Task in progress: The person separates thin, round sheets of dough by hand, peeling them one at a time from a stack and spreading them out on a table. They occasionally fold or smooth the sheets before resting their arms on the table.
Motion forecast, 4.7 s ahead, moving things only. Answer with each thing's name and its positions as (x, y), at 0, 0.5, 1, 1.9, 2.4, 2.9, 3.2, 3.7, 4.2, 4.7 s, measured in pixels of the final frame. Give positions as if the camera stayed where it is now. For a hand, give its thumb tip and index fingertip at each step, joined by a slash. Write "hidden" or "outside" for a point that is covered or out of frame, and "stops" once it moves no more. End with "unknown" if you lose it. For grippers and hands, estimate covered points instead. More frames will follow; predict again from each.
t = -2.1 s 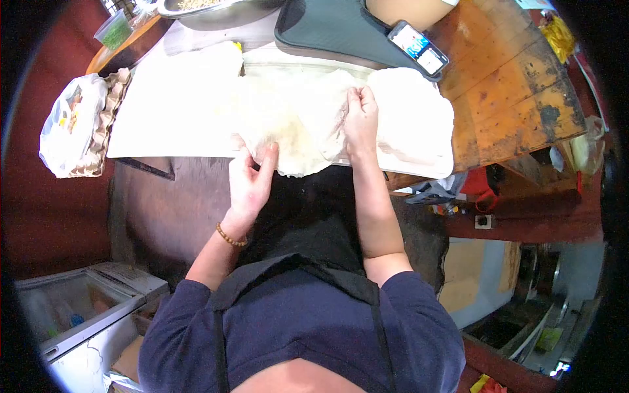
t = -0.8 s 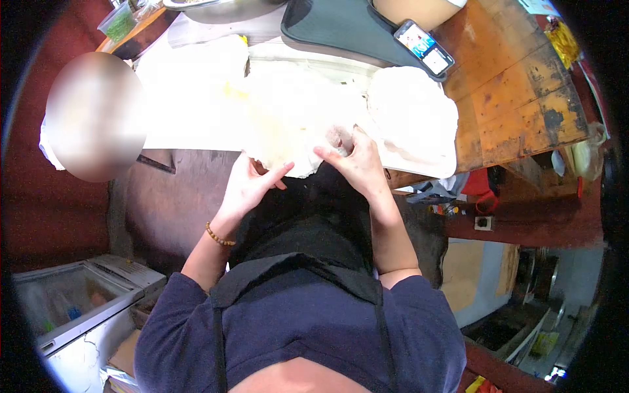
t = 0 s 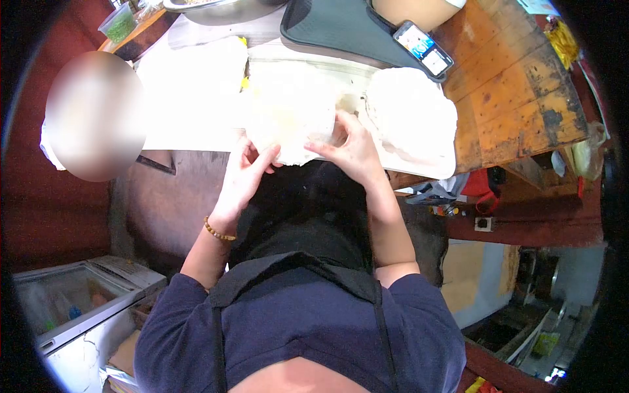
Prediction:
stack of round dough sheets: (287, 116) (291, 113) (283, 125) (282, 127) (292, 130) (283, 130) (287, 124) (295, 118) (293, 119) (287, 116)
thin round dough sheet: (316, 110) (324, 103) (312, 102) (314, 101) (347, 83) (382, 57) (404, 60) (406, 110) (407, 112) (412, 113)
small yellow tag: (245, 84) (260, 69) (250, 80) (253, 84) (272, 83) (267, 81) (275, 76) (282, 73) (281, 74) (276, 74)
left hand: (278, 146)/(271, 136) (290, 152)/(280, 136) (283, 165)/(284, 143) (292, 165)/(287, 169) (279, 164)/(275, 157) (264, 163)/(261, 152) (266, 151)/(264, 147) (273, 142)/(269, 134) (271, 152)/(266, 140) (272, 158)/(276, 147)
right hand: (308, 141)/(323, 116) (323, 117)/(326, 121) (316, 103)/(321, 103) (324, 87)/(330, 92) (371, 35)/(377, 49) (384, 0)/(382, 6) (453, 40)/(446, 40) (447, 109)/(451, 104) (415, 98)/(421, 92) (293, 150)/(297, 138)

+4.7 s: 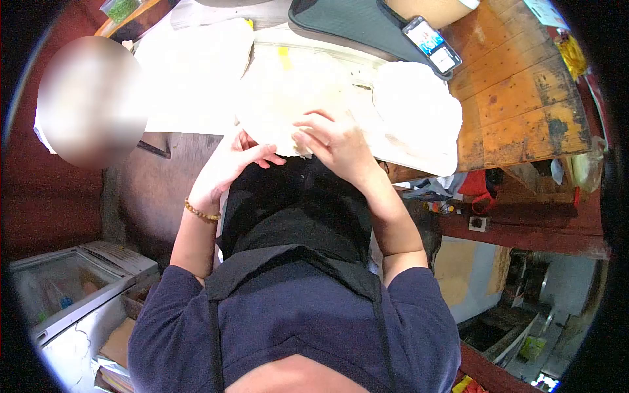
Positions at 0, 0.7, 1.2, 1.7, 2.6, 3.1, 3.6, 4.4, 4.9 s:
stack of round dough sheets: (293, 101) (295, 101) (296, 99) (299, 122) (299, 121) (299, 123) (275, 111) (291, 113) (293, 109)
small yellow tag: (285, 57) (282, 57) (283, 55) (351, 96) (337, 91) (346, 96) (157, 40) hidden hidden
left hand: (276, 143)/(279, 132) (283, 151)/(284, 135) (261, 124)/(262, 118) (262, 99)/(261, 80) (317, 92)/(329, 77) (319, 94)/(329, 78) (144, 50)/(146, 37) (288, 180)/(299, 181) (279, 160)/(287, 155)
right hand: (298, 137)/(302, 125) (302, 153)/(301, 141) (291, 151)/(288, 139) (359, 100)/(362, 84) (354, 90)/(352, 89) (364, 93)/(363, 89) (317, 90)/(317, 79) (313, 163)/(313, 152) (299, 161)/(300, 155)

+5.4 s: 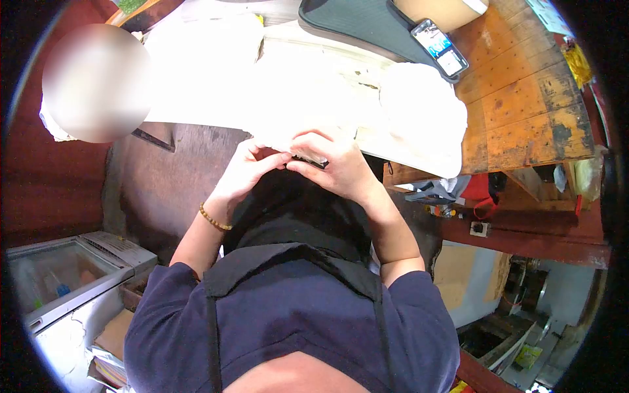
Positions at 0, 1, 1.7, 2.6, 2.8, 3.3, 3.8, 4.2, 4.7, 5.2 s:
stack of round dough sheets: (302, 103) (304, 102) (299, 103) (314, 105) (309, 108) (288, 121) (275, 115) (262, 111) (277, 100) (295, 94)
thin round dough sheet: hidden (306, 102) (317, 97) (339, 85) (333, 91) (347, 106) (369, 97) (380, 102) (403, 93) (421, 106)
left hand: (285, 154)/(290, 146) (293, 142)/(298, 141) (290, 143)/(296, 140) (294, 91)/(280, 86) (282, 76)/(280, 74) (255, 80)/(258, 81) (232, 81)/(235, 82) (214, 85)/(216, 89) (224, 75)/(224, 85) (250, 65)/(250, 74)
right hand: (297, 157)/(298, 147) (305, 140)/(308, 132) (331, 92)/(333, 90) (331, 98)/(334, 99) (341, 79)/(343, 88) (380, 67)/(378, 80) (409, 66)/(408, 81) (425, 72)/(423, 86) (433, 63)/(426, 68) (456, 111)/(457, 118)

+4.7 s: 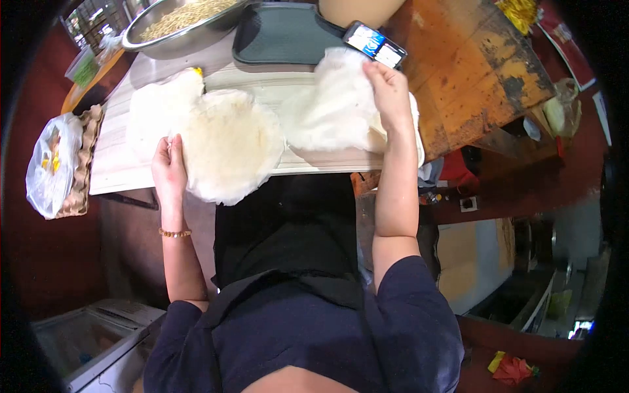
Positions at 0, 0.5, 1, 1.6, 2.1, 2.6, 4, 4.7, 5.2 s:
stack of round dough sheets: (231, 145) (245, 135) (245, 135) (246, 134) (247, 134) (262, 128) stops
thin round dough sheet: (339, 106) (368, 109) stops
left hand: (177, 136)/(180, 145) (196, 122)/(199, 129) (201, 125)/(199, 128) (204, 125)/(200, 129) (210, 133)/(207, 128) (232, 153)/(232, 138) (250, 160)/(245, 135) (255, 160)/(241, 136) (254, 161)/(239, 135)
right hand: (362, 66)/(357, 73) (405, 102)/(408, 108) (395, 74)/(397, 65) (388, 67)/(374, 53) (354, 65)/(343, 42) (257, 175)/(259, 159) (266, 155)/(270, 151) stops

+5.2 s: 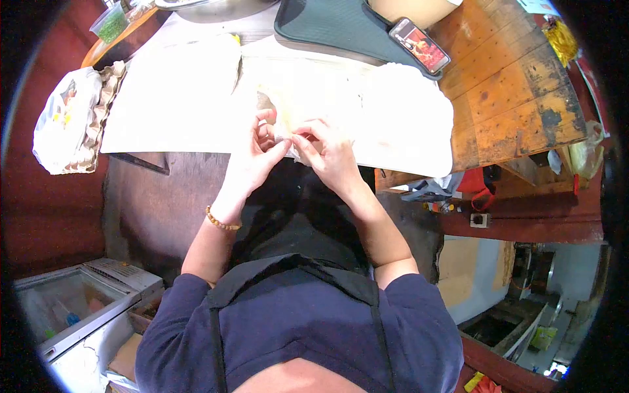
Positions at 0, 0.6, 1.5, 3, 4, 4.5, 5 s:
stack of round dough sheets: (305, 103) (305, 103) (299, 103) (296, 121) (290, 132) (298, 141) (295, 144)
thin round dough sheet: (305, 103) (305, 103) (302, 102) (300, 106) (302, 118) (305, 131) (311, 132)
left hand: (287, 140)/(275, 110) (287, 133)/(280, 110) (276, 128)/(271, 131) (260, 118)/(254, 128) (253, 118)/(253, 98) (260, 109)/(254, 83) (263, 116)/(265, 99)
right hand: (299, 135)/(302, 131) (298, 128)/(299, 123) (303, 120)/(308, 114) (312, 99)/(314, 95) (308, 95)/(311, 94) (300, 102)/(308, 102) (294, 104)/(302, 100)

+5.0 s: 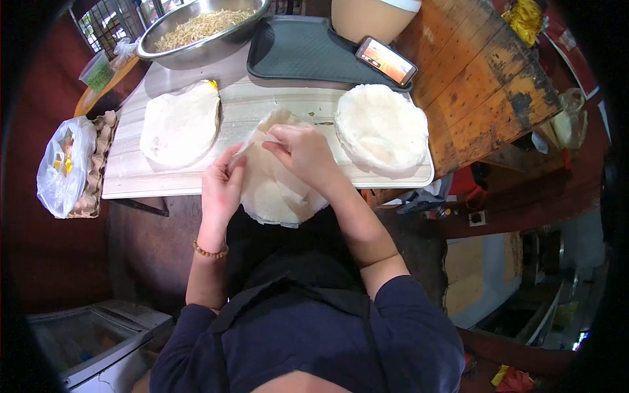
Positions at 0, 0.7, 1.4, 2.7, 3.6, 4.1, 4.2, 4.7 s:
stack of round dough sheets: (275, 179) (263, 173) (250, 172) (233, 157) (253, 149) stops
thin round dough sheet: (287, 167) (282, 152) (299, 146) (331, 135) (381, 126) (382, 125) stops
left hand: (243, 157)/(244, 141) (222, 143)/(219, 135) (200, 137)/(211, 146) (176, 143)/(187, 155) (204, 133)/(208, 139) stops
right hand: (268, 143)/(276, 138) (295, 121)/(299, 125) (319, 111)/(322, 115) (378, 106)/(383, 129) (422, 112)/(425, 114) (421, 114)/(426, 116) (424, 110)/(435, 109) (362, 132)/(367, 128)

